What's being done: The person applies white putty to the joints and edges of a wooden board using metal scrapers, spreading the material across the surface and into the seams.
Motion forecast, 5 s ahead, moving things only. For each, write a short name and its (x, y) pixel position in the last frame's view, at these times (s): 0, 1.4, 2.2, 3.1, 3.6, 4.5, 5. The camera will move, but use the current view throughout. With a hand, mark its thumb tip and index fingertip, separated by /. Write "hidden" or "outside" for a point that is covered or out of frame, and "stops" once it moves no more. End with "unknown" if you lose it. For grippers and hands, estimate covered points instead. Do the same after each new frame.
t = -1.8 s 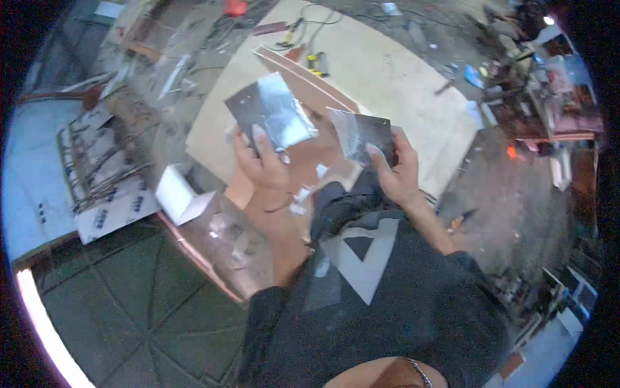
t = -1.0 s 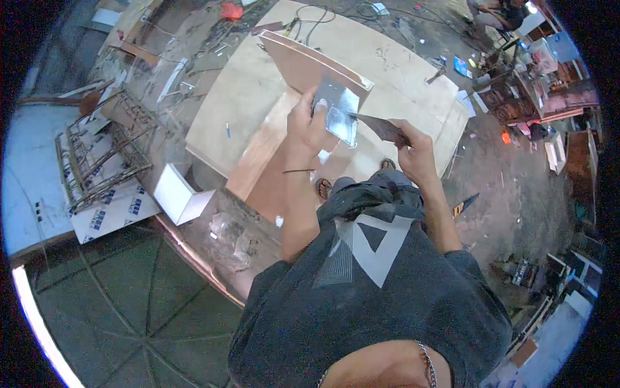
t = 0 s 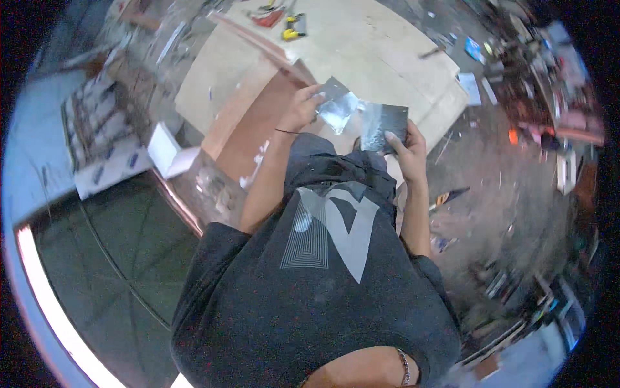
dark putty-coated metal scraper: (336, 104) (265, 136) (272, 139) (272, 137) (281, 140) (249, 109) (229, 92)
shiny square metal scraper: (385, 128) (310, 99) (309, 77) (308, 87) (298, 83) (340, 36) outside
left hand: (319, 94)/(323, 88) (255, 135)/(258, 134) (262, 137)/(265, 135) (264, 133)/(266, 130) (270, 136)/(273, 135) (245, 117)/(248, 115) (231, 103)/(235, 99)
right hand: (384, 132)/(385, 119) (314, 107)/(309, 97) (322, 91)/(313, 77) (319, 98)/(311, 83) (304, 95)/(300, 80) (348, 37)/(345, 28) outside

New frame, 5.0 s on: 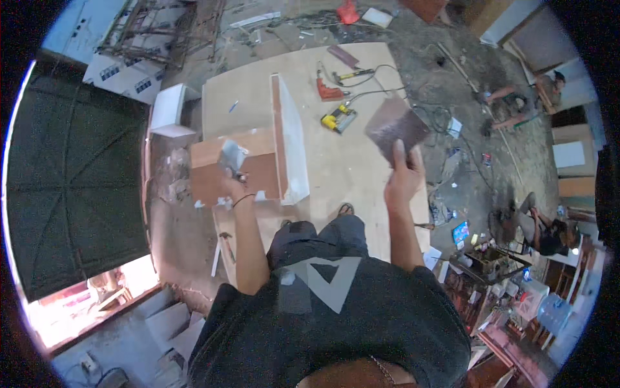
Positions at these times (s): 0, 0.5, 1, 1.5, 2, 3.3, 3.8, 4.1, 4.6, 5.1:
dark putty-coated metal scraper: (232, 155) (203, 148) (218, 141) (209, 176) (233, 192) (246, 212) (254, 220) (248, 219) (251, 221) (253, 218)
shiny square metal scraper: (397, 130) (366, 106) (342, 151) (347, 181) (316, 192) (315, 199) (318, 201) (337, 195) (332, 189) (321, 189)
left hand: (226, 167)/(232, 166) (198, 155)/(203, 153) (213, 149)/(217, 146) (204, 183)/(210, 181) (225, 200)/(228, 199) (239, 219)/(242, 215) stops
right hand: (398, 143)/(396, 140) (380, 133)/(371, 124) (373, 190)/(376, 156) (350, 189)/(376, 169) (319, 193)/(329, 184) (313, 203)/(329, 191) (312, 208)/(328, 194) (331, 201)/(349, 190) (328, 193)/(344, 181) (318, 192)/(332, 178)

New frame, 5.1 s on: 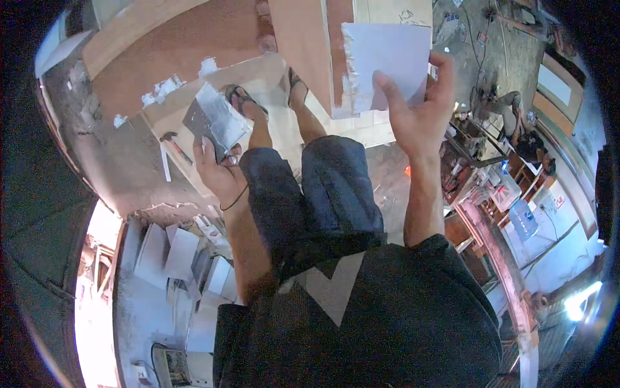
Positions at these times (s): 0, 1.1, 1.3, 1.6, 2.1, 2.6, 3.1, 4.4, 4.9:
dark putty-coated metal scraper: (217, 119) (225, 110) (225, 112) (229, 115) (217, 115) (220, 116) (220, 118) (206, 116) (189, 109)
shiny square metal scraper: (386, 66) (359, 58) (390, 59) (356, 68) (408, 75) (372, 53) (404, 57) (352, 42) (377, 59)
left hand: (198, 142)/(198, 128) (212, 129)/(210, 115) (211, 133)/(209, 119) (219, 133)/(215, 118) (205, 134)/(204, 120) (207, 134)/(205, 122) (209, 135)/(208, 120) (203, 139)/(191, 126) (179, 128)/(170, 115)
right hand: (382, 71)/(414, 51) (362, 60)/(383, 41) (384, 66)/(403, 52) (357, 78)/(383, 54) (400, 79)/(427, 66) (370, 59)/(397, 41) (398, 63)/(425, 51) (359, 49)/(380, 32) (384, 64)/(409, 48)

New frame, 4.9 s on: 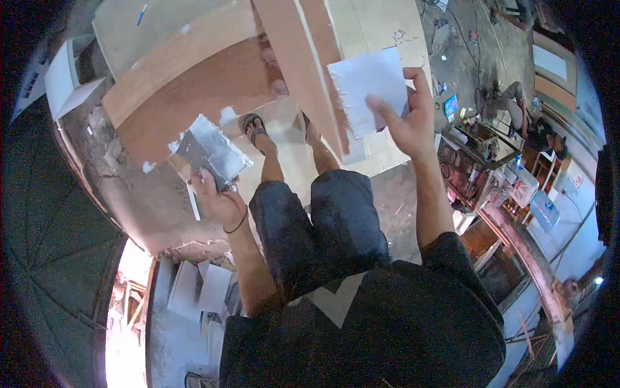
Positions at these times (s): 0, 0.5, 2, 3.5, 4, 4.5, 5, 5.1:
dark putty-coated metal scraper: (213, 153) (195, 140) (219, 146) (463, 333) (458, 355) (445, 370) (440, 359) (440, 357)
shiny square metal scraper: (369, 92) (395, 110) (390, 128) (424, 318) (413, 360) (409, 363) (422, 343) (426, 337)
left hand: (206, 170)/(197, 159) (182, 157)/(177, 143) (211, 162)/(199, 149) (445, 349)/(462, 333) (442, 369)/(464, 356) (427, 381)/(456, 379) (423, 366)/(448, 375) (425, 362)/(447, 372)
right hand: (376, 96)/(396, 76) (405, 113)/(420, 95) (393, 134)/(413, 129) (415, 323)/(423, 318) (416, 354)/(416, 364) (415, 360)/(415, 365) (420, 343)/(423, 348) (424, 338)/(428, 344)

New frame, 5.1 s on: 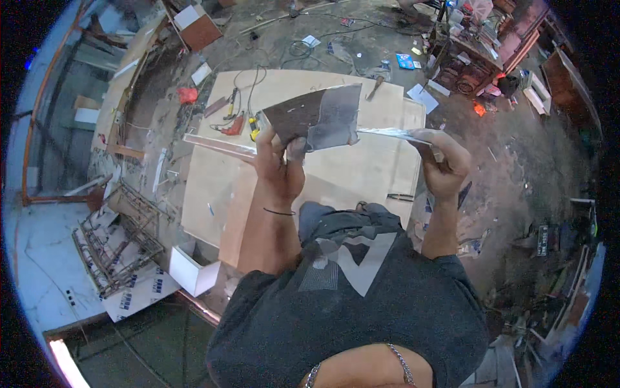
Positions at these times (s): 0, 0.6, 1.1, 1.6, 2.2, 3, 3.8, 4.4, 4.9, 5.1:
dark putty-coated metal scraper: (315, 118) (290, 115) (282, 114) (184, 161) (225, 154) stops
shiny square metal scraper: (392, 135) (367, 145) (397, 135) (342, 159) (286, 182) (290, 174) (308, 172) (298, 171) (305, 171) (308, 172)
left hand: (298, 135)/(280, 115) (284, 139)/(259, 124) (274, 140)/(248, 128) (190, 170)/(178, 174) (231, 161)/(223, 159) (229, 163)/(224, 163) (232, 161)/(238, 165) (232, 161)/(223, 163) (232, 163)/(230, 166) (232, 162)/(224, 163)
right hand: (417, 140)/(419, 133) (381, 155)/(388, 145) (400, 147)/(407, 139) (347, 165)/(356, 151) (289, 180)/(295, 177) (291, 172)/(300, 169) (310, 167)/(319, 163) (298, 168)/(310, 164) (307, 164)/(319, 161) (310, 168)/(322, 165)

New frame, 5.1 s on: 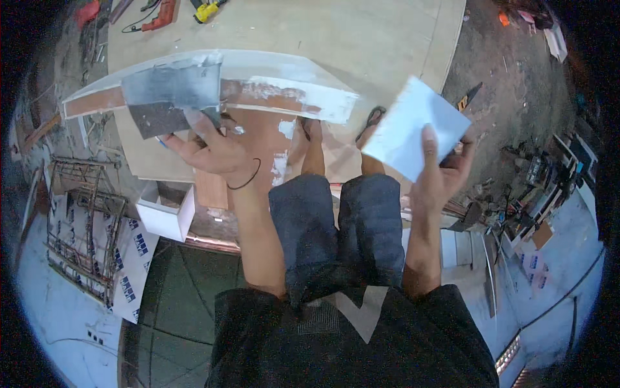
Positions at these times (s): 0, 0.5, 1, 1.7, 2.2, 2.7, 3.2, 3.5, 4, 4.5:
dark putty-coated metal scraper: (172, 95) (171, 97) (174, 92) (158, 100) (160, 99) (159, 100) (160, 96) (148, 101) (146, 101) (134, 106)
shiny square metal scraper: (417, 128) (398, 118) (394, 115) (361, 122) (337, 113) (389, 128) (375, 121) (382, 129) (384, 126) (325, 112)
left hand: (194, 110)/(170, 111) (194, 108)/(165, 112) (190, 108)/(161, 111) (179, 111)/(154, 112) (181, 108)/(161, 109) (175, 111)/(155, 111) (177, 108)/(160, 106) (168, 117)/(145, 118) (167, 112)/(148, 113) (155, 120)/(147, 111)
right hand: (428, 125)/(449, 122) (403, 117)/(429, 114) (396, 106)/(420, 107) (370, 120)/(392, 117) (343, 109)/(369, 106) (395, 125)/(419, 129) (380, 115)/(400, 112) (385, 123)/(410, 119) (388, 124)/(404, 123) (345, 107)/(348, 91)

